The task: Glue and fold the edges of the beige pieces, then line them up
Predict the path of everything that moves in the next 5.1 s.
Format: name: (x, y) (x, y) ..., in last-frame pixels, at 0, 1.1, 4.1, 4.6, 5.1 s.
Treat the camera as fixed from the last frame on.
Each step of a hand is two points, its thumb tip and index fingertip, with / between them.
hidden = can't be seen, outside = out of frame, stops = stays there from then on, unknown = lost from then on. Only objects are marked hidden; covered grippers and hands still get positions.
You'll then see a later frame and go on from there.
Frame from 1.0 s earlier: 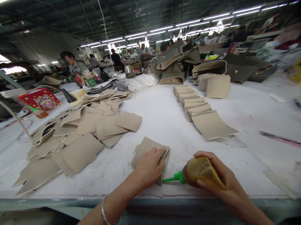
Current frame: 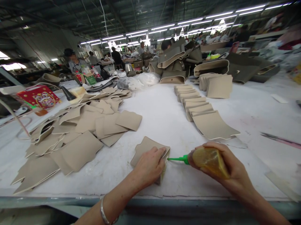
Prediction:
glue bottle with green nozzle: (207, 161) (206, 154) hidden (246, 175) (239, 169)
beige leather piece: (149, 154) (149, 154) (222, 131) stops
beige leather piece: (129, 120) (129, 120) (145, 145) (153, 151) (149, 150)
left hand: (161, 158)/(167, 151) (161, 157)/(168, 149) (134, 146)/(133, 132) (163, 163)/(160, 151) (166, 163)/(165, 151)
right hand: (200, 165)/(205, 148) (199, 157)/(205, 143) unknown

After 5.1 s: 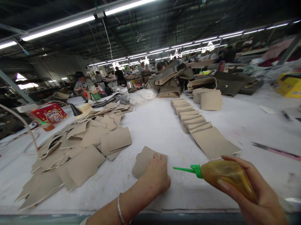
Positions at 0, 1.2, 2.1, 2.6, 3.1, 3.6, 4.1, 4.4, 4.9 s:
glue bottle with green nozzle: (225, 177) (185, 166) (189, 160) (190, 162) (190, 163) (189, 175) stops
left hand: (164, 175)/(163, 164) (154, 173)/(160, 171) (155, 170)/(163, 162) stops
right hand: (219, 177)/(223, 160) (181, 168)/(181, 152) (183, 163)/(187, 149) (183, 164)/(187, 150) (185, 163)/(188, 151) (185, 170)/(188, 158) (184, 177)/(188, 163) (184, 176)/(188, 163) (184, 174)/(187, 161)

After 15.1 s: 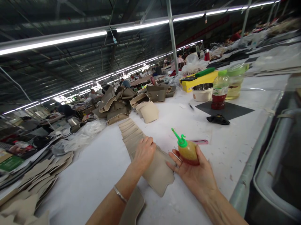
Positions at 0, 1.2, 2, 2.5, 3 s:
glue bottle with green nozzle: (188, 152) (192, 154) hidden hidden (200, 152)
beige leather piece: (133, 206) (133, 206) (127, 209) (153, 176) (163, 175)
left hand: (152, 146)/(154, 149) (132, 182)/(125, 197) (111, 215)/(106, 193) (143, 179)/(135, 162) (175, 204)/(161, 173)
right hand: (193, 147)/(181, 145) (199, 145)/(184, 145) unknown

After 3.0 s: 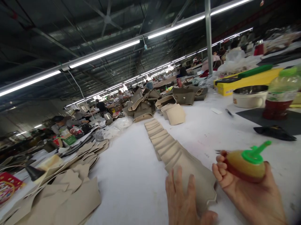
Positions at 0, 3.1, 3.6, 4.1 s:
glue bottle with green nozzle: (245, 165) hidden hidden (180, 200)
beige leather piece: (193, 178) hidden hidden (183, 175)
left hand: (206, 212)/(191, 176) outside outside outside

